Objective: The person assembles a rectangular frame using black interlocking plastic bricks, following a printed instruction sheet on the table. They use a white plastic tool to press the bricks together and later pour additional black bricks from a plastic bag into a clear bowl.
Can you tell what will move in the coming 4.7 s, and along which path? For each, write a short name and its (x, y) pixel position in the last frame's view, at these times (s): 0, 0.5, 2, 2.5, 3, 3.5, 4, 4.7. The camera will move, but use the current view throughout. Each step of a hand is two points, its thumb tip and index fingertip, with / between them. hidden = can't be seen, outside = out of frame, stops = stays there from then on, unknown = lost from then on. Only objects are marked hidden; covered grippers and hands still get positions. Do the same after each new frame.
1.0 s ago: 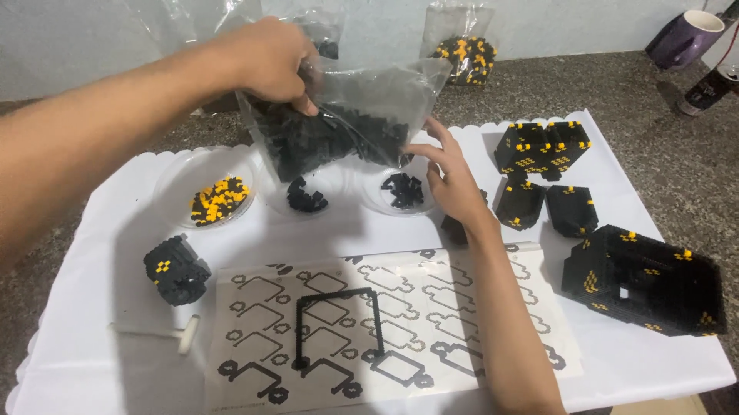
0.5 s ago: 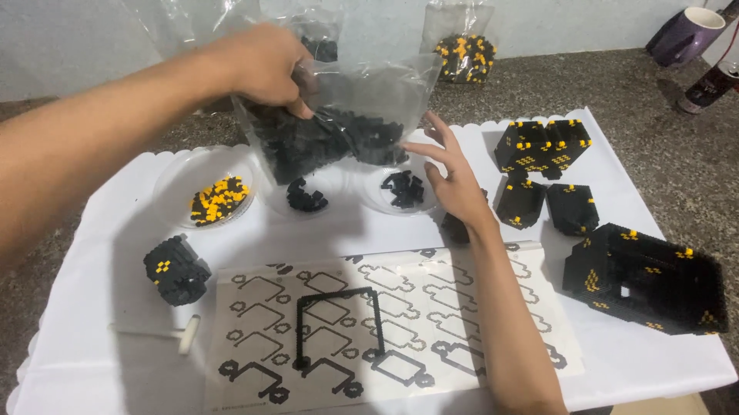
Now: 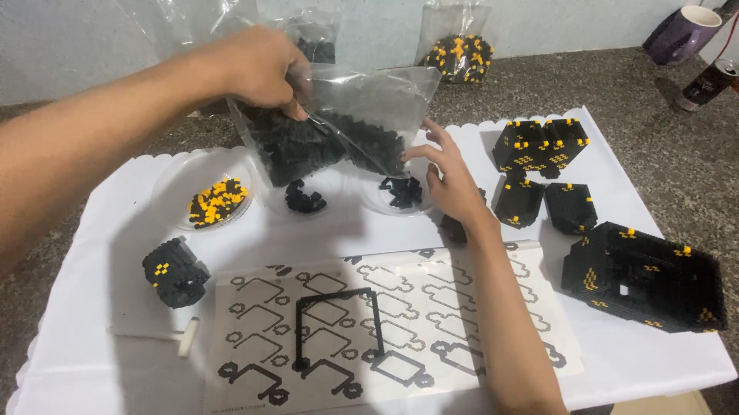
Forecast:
clear plastic bag of black bricks: (328, 124) (328, 126) (321, 126) (320, 125) (320, 127) (313, 128) (318, 127) (309, 116)
left hand: (303, 117)/(304, 103) (307, 117)/(307, 107) (299, 118)/(300, 108) (300, 117)/(296, 104) (297, 117)/(295, 105) (289, 117)/(285, 104) (292, 117)/(289, 105) (277, 122)/(281, 106)
right hand: (446, 177)/(404, 164) (436, 183)/(399, 173) (442, 186)/(397, 173) (446, 186)/(402, 174) (443, 186)/(400, 175) (441, 185)/(397, 175) (427, 176)/(401, 171) (414, 161)/(402, 137)

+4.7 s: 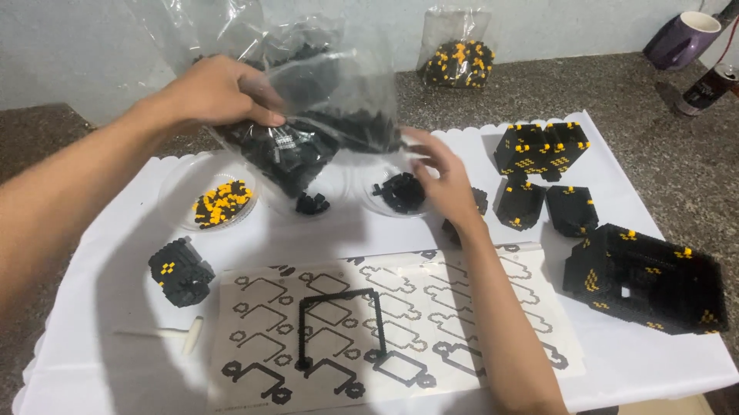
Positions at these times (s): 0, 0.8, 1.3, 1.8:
clear plastic bag of black bricks: (312, 119) (355, 121) (387, 56) (383, 42)
left hand: (281, 125)/(285, 110) (320, 107)/(296, 63) outside outside
right hand: (415, 163)/(403, 140) (390, 182)/(403, 123) (434, 138)/(457, 104) (447, 127)/(445, 116)

